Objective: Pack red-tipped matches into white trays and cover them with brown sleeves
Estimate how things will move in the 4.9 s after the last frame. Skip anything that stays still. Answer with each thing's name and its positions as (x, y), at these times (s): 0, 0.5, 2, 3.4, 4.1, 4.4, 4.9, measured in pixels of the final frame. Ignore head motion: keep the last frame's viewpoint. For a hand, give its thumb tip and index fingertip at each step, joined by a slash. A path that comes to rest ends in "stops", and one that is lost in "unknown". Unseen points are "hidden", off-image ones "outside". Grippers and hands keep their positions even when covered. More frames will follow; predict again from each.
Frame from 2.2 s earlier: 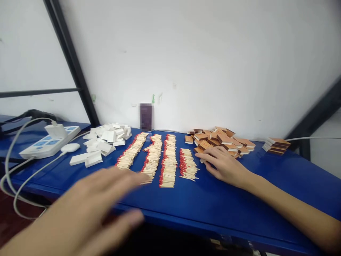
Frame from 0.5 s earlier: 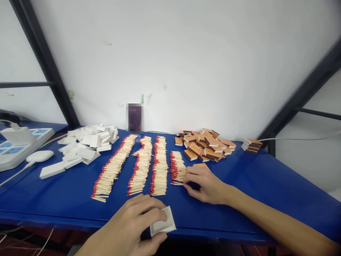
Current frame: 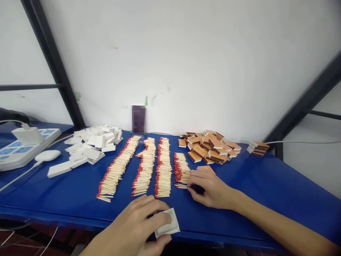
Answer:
small bunch of red-tipped matches: (182, 186) (183, 186) (185, 188) (184, 189) (185, 188) (185, 189) (188, 191)
left hand: (164, 232)/(172, 227) (163, 230)/(171, 225) (169, 227)/(178, 211) (169, 226)/(177, 209) (169, 227)/(177, 210) (168, 227)/(178, 208) (169, 228)/(179, 208)
right hand: (191, 187)/(192, 190) (190, 187)/(189, 190) (194, 186)/(195, 190) (192, 192)/(185, 193) (191, 191)/(188, 191) (188, 190)/(187, 192) (194, 188)/(192, 189)

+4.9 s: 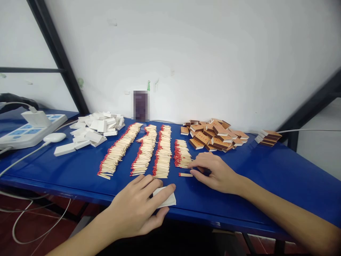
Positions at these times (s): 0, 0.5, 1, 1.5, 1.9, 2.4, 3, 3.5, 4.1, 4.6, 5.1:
right hand: (191, 171)/(189, 173) (192, 169)/(189, 174) (192, 170)/(188, 175) (191, 172)/(180, 170) (190, 173)/(181, 171) (192, 172)/(186, 175) (190, 173)/(185, 176) (186, 176)/(183, 176) (182, 177)/(187, 179) (187, 181)/(191, 183) (186, 179)/(188, 180)

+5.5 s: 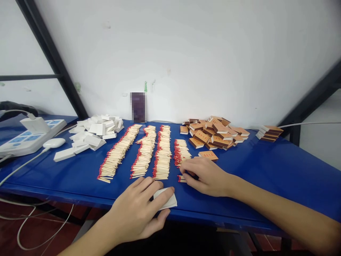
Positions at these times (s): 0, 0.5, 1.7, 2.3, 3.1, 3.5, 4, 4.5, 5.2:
right hand: (185, 175)/(188, 179) (186, 172)/(184, 176) (187, 176)/(184, 177) (187, 178)/(189, 183) (190, 169)/(188, 172) (189, 168)/(187, 172) (184, 169)/(184, 174) (185, 171)/(183, 175) (186, 170)/(181, 173)

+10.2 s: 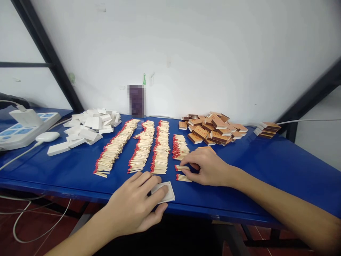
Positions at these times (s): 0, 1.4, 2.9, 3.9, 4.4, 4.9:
left hand: (162, 200)/(167, 190) (163, 198)/(171, 182) (162, 199)/(169, 185) stops
right hand: (184, 169)/(183, 172) (186, 177)/(184, 177) (180, 174)/(176, 177) (182, 173)/(178, 176) (185, 174)/(180, 177) (184, 173)/(182, 178)

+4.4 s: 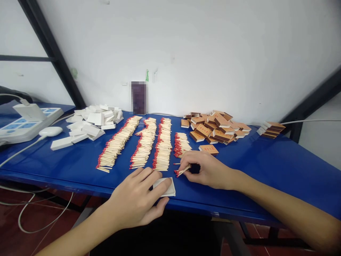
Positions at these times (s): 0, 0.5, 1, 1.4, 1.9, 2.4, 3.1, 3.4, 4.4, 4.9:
small bunch of red-tipped matches: (182, 170) (182, 171) (183, 170) (182, 171) (182, 174) (182, 167) (165, 187) (164, 187) (164, 186) (168, 185)
left hand: (164, 195)/(171, 182) (164, 196)/(170, 183) (164, 196)/(169, 183) (164, 196)/(169, 184) (164, 196)/(169, 184) (165, 196)/(169, 183) (162, 194)/(166, 170) (162, 194)/(161, 180) (165, 194)/(162, 183) (166, 196)/(157, 186)
right hand: (186, 171)/(182, 174) (185, 171)/(183, 175) (186, 169)/(183, 175) (186, 170)/(182, 176) (187, 172)/(183, 178) (186, 166)/(183, 171) (171, 186)/(166, 192) (167, 187)/(163, 195) (172, 183)/(168, 180) (179, 175)/(181, 177)

